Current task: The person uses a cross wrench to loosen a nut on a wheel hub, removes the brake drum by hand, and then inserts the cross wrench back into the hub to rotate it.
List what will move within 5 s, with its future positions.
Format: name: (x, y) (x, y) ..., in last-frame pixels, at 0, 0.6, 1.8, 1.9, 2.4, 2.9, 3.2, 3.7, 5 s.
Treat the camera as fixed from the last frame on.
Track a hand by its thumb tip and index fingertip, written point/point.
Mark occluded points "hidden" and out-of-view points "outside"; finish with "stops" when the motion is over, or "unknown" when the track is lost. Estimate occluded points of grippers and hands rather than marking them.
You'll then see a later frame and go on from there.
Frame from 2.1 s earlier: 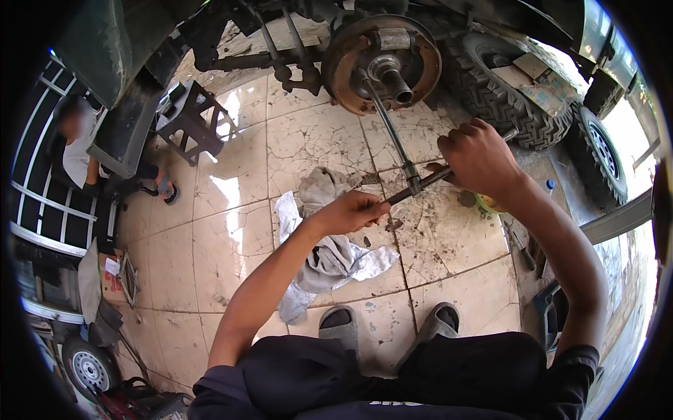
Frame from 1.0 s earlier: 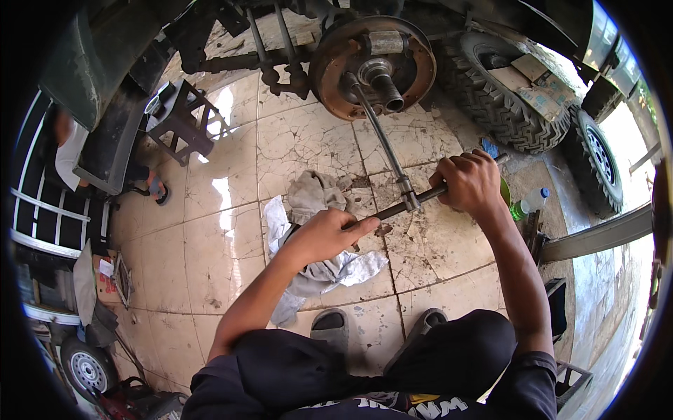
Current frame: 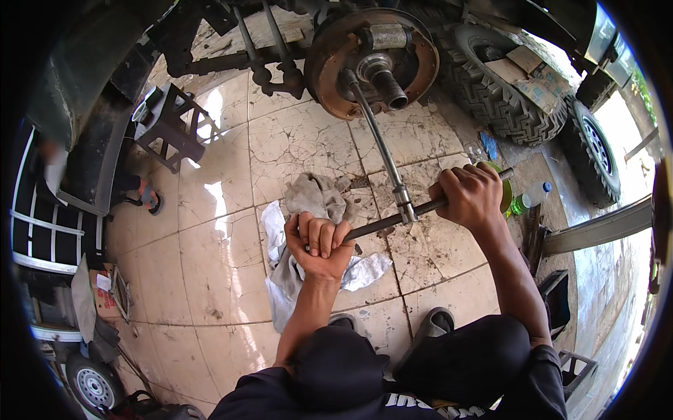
metal T-handle socket wrench: (400, 193) (389, 185) (444, 191) (454, 186) (447, 163) (450, 165) (447, 162) (454, 169) (454, 165)
left hand: (294, 214)/(303, 245) (294, 200)/(306, 213) (423, 143)/(428, 142) (430, 137)/(435, 134) (424, 110)/(427, 110) (424, 112)/(429, 114) (422, 109)/(428, 110) (418, 221)/(418, 214) (556, 122)/(542, 157)
right hand: (443, 188)/(448, 190) (397, 200)/(388, 176) (452, 213)/(444, 194) (461, 211)/(452, 190) (456, 182)/(446, 164) (459, 182)/(451, 165) (457, 178)/(453, 168) (464, 176)/(460, 158) (426, 191)/(422, 197)

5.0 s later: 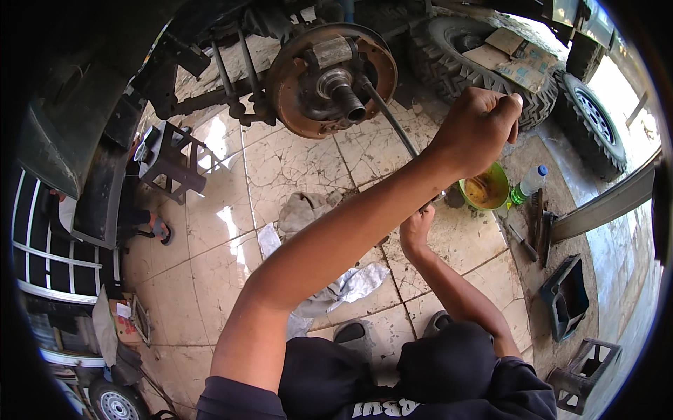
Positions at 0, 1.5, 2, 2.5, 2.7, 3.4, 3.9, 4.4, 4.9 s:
metal T-handle socket wrench: (423, 167) (419, 160) (429, 171) (433, 171) (433, 169) (426, 175) (428, 179) (423, 188) (424, 229)
left hand: (517, 97)/(510, 141) (385, 107)/(410, 119) (357, 187)/(396, 216) (319, 192)/(331, 221) (312, 189)/(324, 224) (309, 181)/(316, 213) (327, 178)/(331, 200) (338, 194)/(343, 214) (397, 239)/(397, 246)
right hand: (407, 196)/(405, 203) (427, 173)/(416, 157) (472, 162)/(483, 154) (478, 160)/(475, 154) (474, 166)/(472, 159) (464, 181)/(466, 176) (418, 211)/(426, 132) (418, 185)/(428, 186) (420, 236)/(428, 236)

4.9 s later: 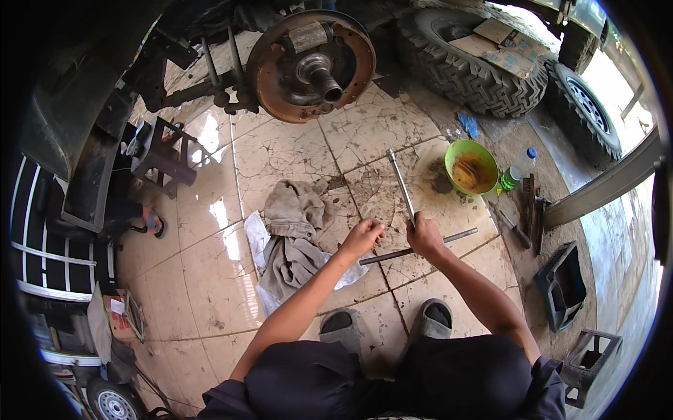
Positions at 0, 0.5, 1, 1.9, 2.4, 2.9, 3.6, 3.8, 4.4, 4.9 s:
metal T-handle socket wrench: (411, 214) (411, 226) stops
small rusty brake spring: hidden hidden hidden hidden (441, 152) (393, 151) (317, 58) (313, 59) stops
left hand: (383, 224)/(384, 232) (394, 261)/(386, 256) (389, 258)/(379, 253) (391, 245)/(390, 236) (384, 229)/(380, 223) (375, 186)/(381, 190) (299, 77)/(302, 72) (295, 71)/(296, 65) (306, 58)/(304, 62) (303, 56)/(304, 60)
right hand: (407, 222)/(416, 222) (406, 231)/(415, 231) (413, 225)/(421, 222) (472, 163)/(475, 161) (444, 154)/(437, 156) (392, 159)/(382, 158) (337, 49)/(340, 54) (328, 48)/(330, 53) (329, 49)/(329, 52) (317, 50)/(320, 54)

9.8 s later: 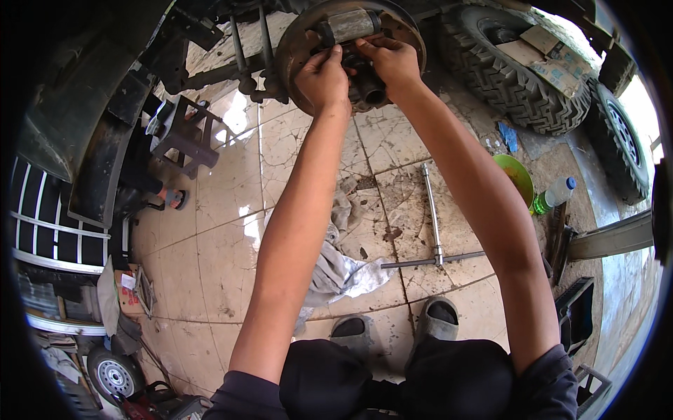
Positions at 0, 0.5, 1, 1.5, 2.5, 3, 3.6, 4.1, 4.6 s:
left hand: (338, 45)/(339, 47) (333, 48)/(333, 48) (333, 47)/(331, 48) (327, 50)/(329, 50) (321, 77)/(318, 75) (295, 67)/(284, 56) (328, 134)/(294, 104) (363, 227)/(365, 202) (389, 245)/(389, 234)
right hand: (356, 39)/(358, 44) (353, 44)/(356, 46) (351, 44)/(358, 46) (353, 45)/(357, 47) (427, 48)/(446, 31) (417, 47)/(417, 32) (404, 120)/(410, 121) (428, 228)/(439, 218) (431, 232)/(444, 232)

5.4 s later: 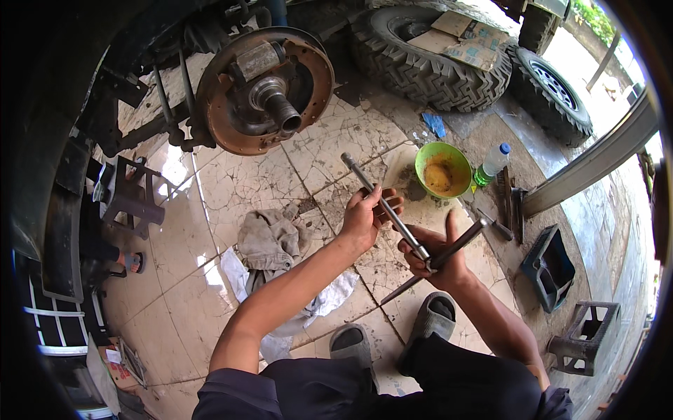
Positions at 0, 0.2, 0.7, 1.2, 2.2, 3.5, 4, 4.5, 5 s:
metal T-handle socket wrench: (410, 240) (417, 235) (387, 216) (366, 176) (364, 178) (372, 177) (371, 155) (368, 184) (364, 174)
left hand: (380, 187)/(386, 188) (376, 169)/(382, 171) (352, 154)/(361, 154) (326, 117)/(346, 110) (266, 203)/(307, 238) (307, 201)/(326, 197) (310, 163)/(330, 158) (332, 145)/(345, 134) (316, 142)/(333, 129)
right hand: (454, 212)/(400, 231) (491, 222)/(407, 211) (393, 221)/(396, 195) (380, 202)/(370, 149) (389, 196)/(374, 152) (375, 192)/(363, 148) (374, 195)/(368, 150) (377, 233)/(367, 183) (361, 215)/(353, 175)

